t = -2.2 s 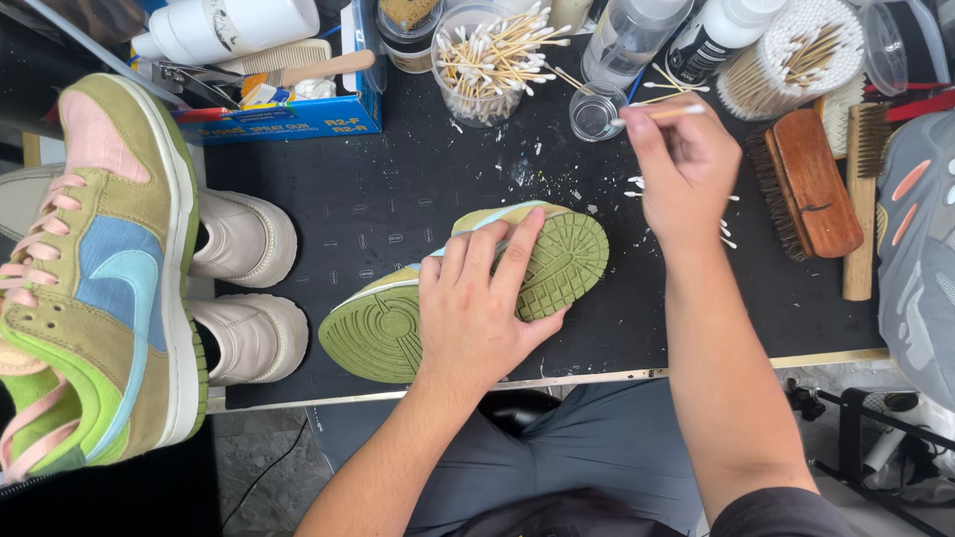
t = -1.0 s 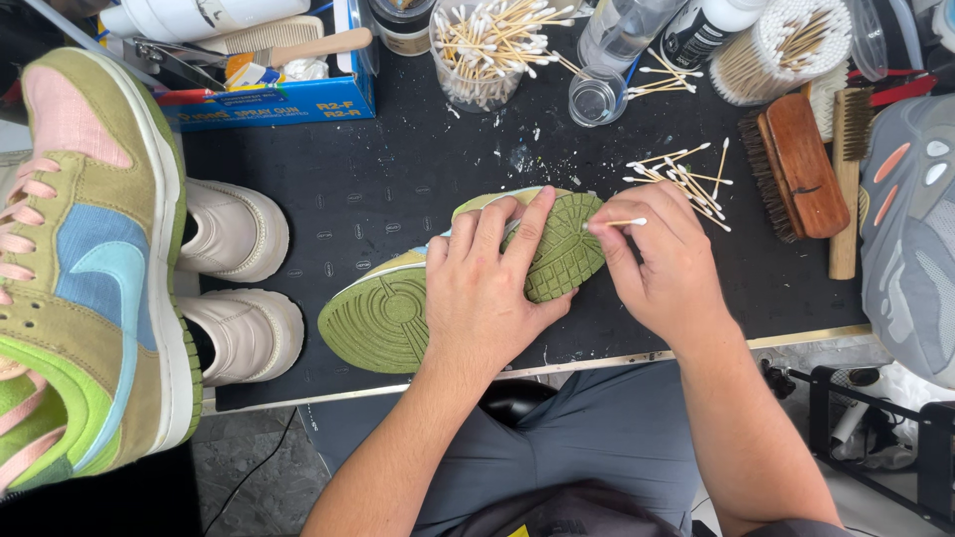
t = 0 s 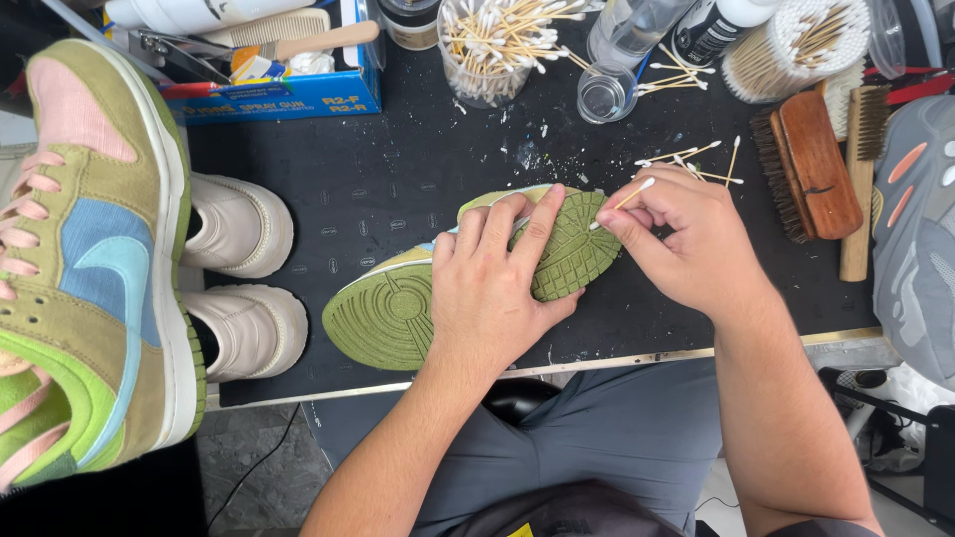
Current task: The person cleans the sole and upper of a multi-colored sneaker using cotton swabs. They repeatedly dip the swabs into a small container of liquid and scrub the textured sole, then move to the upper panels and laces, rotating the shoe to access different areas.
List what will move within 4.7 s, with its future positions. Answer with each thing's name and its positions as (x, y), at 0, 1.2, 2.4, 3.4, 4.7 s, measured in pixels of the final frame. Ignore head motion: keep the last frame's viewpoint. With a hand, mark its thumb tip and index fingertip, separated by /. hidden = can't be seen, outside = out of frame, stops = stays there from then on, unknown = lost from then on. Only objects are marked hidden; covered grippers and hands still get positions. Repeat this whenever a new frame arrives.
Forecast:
wooden cotton swab: (622, 203) (631, 220) hidden hidden hidden
wooden cotton swab: hidden hidden (658, 176) (637, 102) (634, 234)
right hand: (607, 219)/(611, 217) (606, 214)/(614, 214) (657, 195)/(659, 179) (656, 109)/(645, 103) (631, 243)/(632, 229)

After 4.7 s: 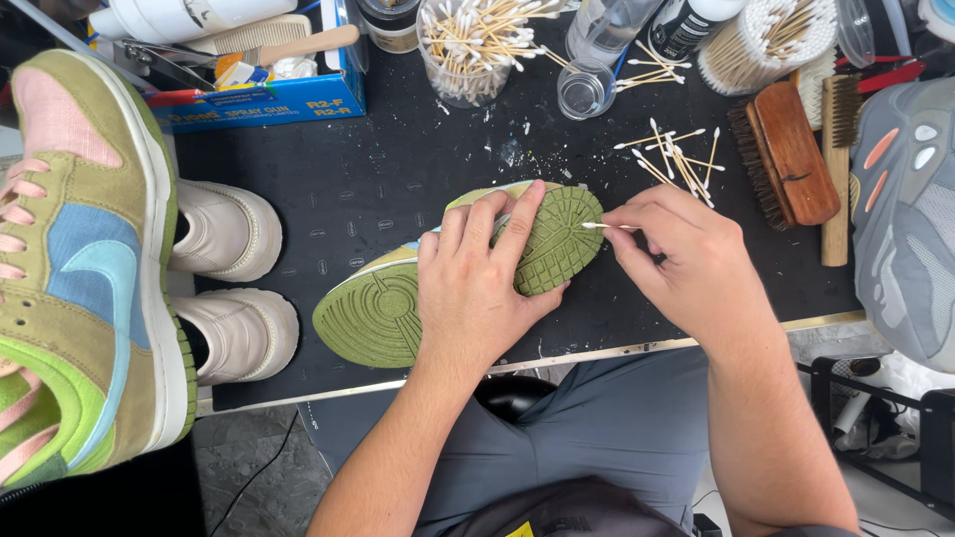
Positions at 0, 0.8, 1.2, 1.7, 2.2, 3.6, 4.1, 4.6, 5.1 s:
wooden cotton swab: (615, 227) (598, 230) (607, 229) (612, 231) (608, 233) (576, 220) (576, 230) (576, 231) (598, 238)
right hand: (612, 236)/(613, 222) (599, 245)/(604, 231) (600, 239)/(603, 228) (602, 242)/(603, 235) (603, 245)/(604, 233) (580, 234)/(584, 207) (584, 237)/(589, 222) (588, 246)/(591, 232) (590, 247)/(600, 239)

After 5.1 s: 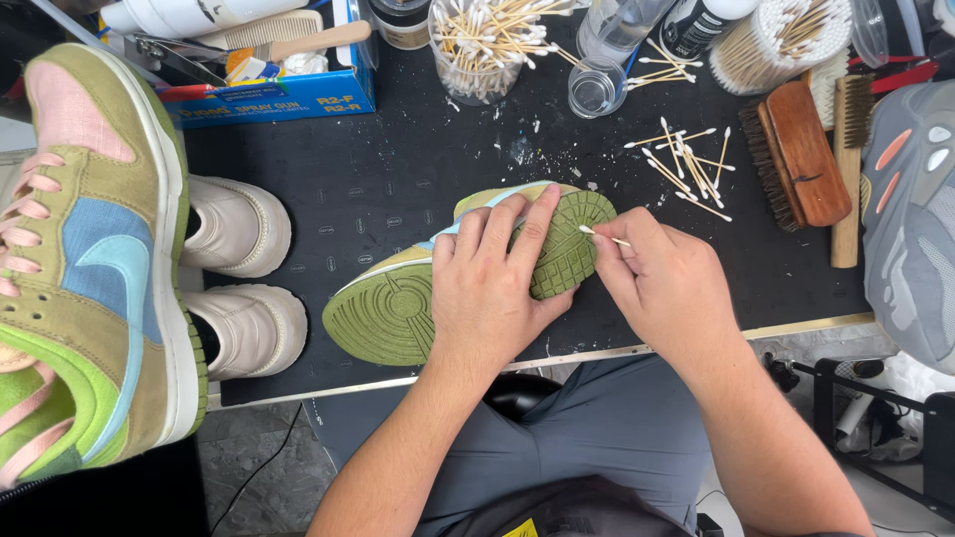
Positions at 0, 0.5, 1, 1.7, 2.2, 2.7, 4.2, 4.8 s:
wooden cotton swab: (607, 237) (601, 241) (576, 228) (594, 239) (608, 243) (593, 241) hidden (524, 276)
left hand: (564, 295)/(555, 186) (565, 294)/(553, 186) (566, 298)/(552, 186) (562, 294)/(551, 186) (551, 315)/(531, 193) (554, 311)/(525, 200) (547, 301)/(526, 207) (548, 301)/(523, 208)
right hand: (599, 245)/(609, 238) (590, 244)/(598, 236) (577, 239)/(583, 231) (589, 249)/(597, 236) (596, 247)/(603, 242) (583, 247)/(593, 239) (548, 304)/(527, 276) (544, 292)/(527, 271)

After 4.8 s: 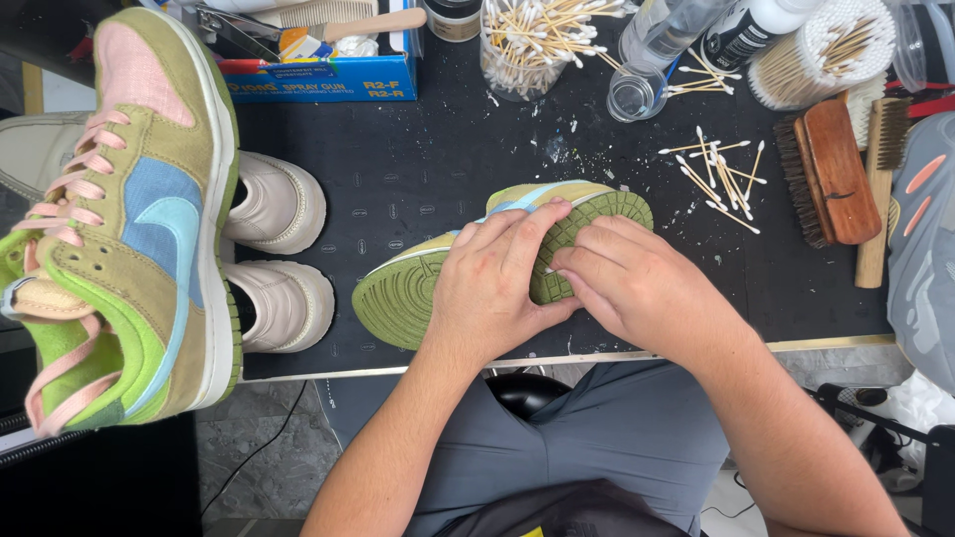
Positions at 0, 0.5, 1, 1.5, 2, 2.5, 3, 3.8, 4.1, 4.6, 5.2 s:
multi-colored sneaker with green sole: (503, 265) (503, 264) (509, 266) (520, 267) (519, 266) (515, 263) (512, 264) (522, 252) (538, 241) stops
wooden cotton swab: (557, 272) (622, 245) (691, 257) (691, 254) (686, 259) (695, 240) (691, 202) (694, 159) (601, 294) (581, 304) (589, 284)
left hand: (577, 299)/(563, 203) (583, 311)/(567, 200) (569, 268)/(566, 202) (489, 267)/(483, 243) (456, 255)/(467, 236) (459, 255)/(469, 242) (512, 339)/(493, 242) (530, 329)/(499, 234) (559, 315)/(508, 230) (560, 322)/(503, 236) (564, 324)/(504, 239)
right hand: (575, 289)/(561, 267) (627, 249)/(624, 241) (685, 254)/(686, 248) (683, 251)/(682, 245) (683, 254)/(677, 246) (692, 238)/(702, 235) (692, 199)/(690, 197) (697, 160)/(699, 159) (601, 292)/(607, 282) (587, 314)/(592, 301) (582, 279)/(589, 272)

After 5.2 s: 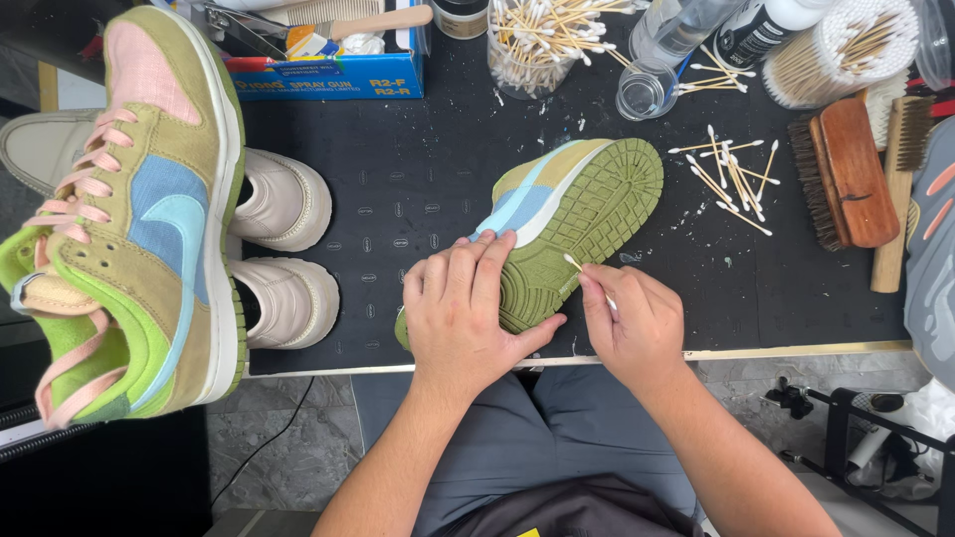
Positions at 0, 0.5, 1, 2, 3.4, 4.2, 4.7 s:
wooden cotton swab: (591, 280) (581, 274) (583, 286) (567, 258) (554, 285) (563, 288) (669, 269)
left hand: (564, 320)/(505, 235) (557, 320)/(504, 234) (559, 320)/(506, 235) (560, 320)/(506, 235) (539, 337)/(491, 221) (477, 305)/(471, 231) (459, 304)/(449, 250)
right hand: (584, 276)/(590, 269) (575, 271)/(584, 267) (575, 282)/(587, 280) (575, 266)/(576, 256) (556, 294)/(560, 284) (560, 293)/(564, 285) (661, 267)/(667, 261)

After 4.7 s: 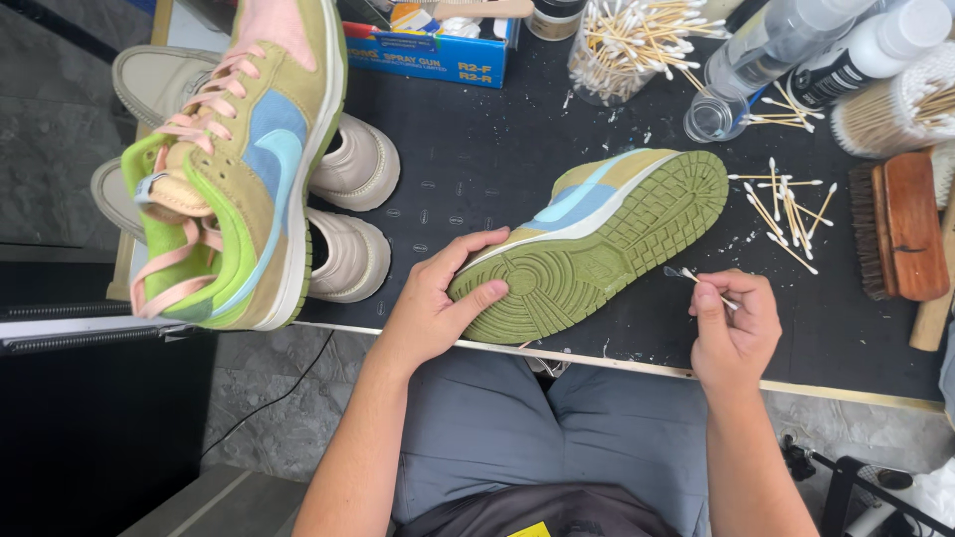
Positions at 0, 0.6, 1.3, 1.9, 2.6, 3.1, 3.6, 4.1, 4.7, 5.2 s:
multi-colored sneaker with green sole: (585, 246) (581, 245) (559, 244) (558, 268) (518, 241) (541, 219) (540, 212) (551, 209) stops
wooden cotton swab: (709, 289) (710, 285) (734, 261) hidden hidden hidden hidden hidden hidden hidden
wooden cotton swab: (792, 252) (792, 252) (792, 252) (794, 251) (796, 250) (727, 107) (650, 263) (567, 307) (560, 310) (558, 312)
left hand: (507, 287)/(504, 235) (496, 277)/(489, 241) (445, 269)/(445, 241) (436, 292)/(451, 257) (425, 337)/(412, 314) (497, 337)/(472, 280) (473, 301)/(461, 258) (485, 307)/(494, 267) (537, 338)/(506, 274) (540, 335)/(508, 278)
right hand: (701, 286)/(708, 281) (709, 278)/(705, 282) (725, 258)/(738, 255) (717, 51)/(750, 15) (795, 259)/(801, 263) (721, 110)/(729, 111) (652, 264)/(656, 260) (568, 314)/(573, 301) (565, 323)/(568, 308) (562, 321)/(564, 308)

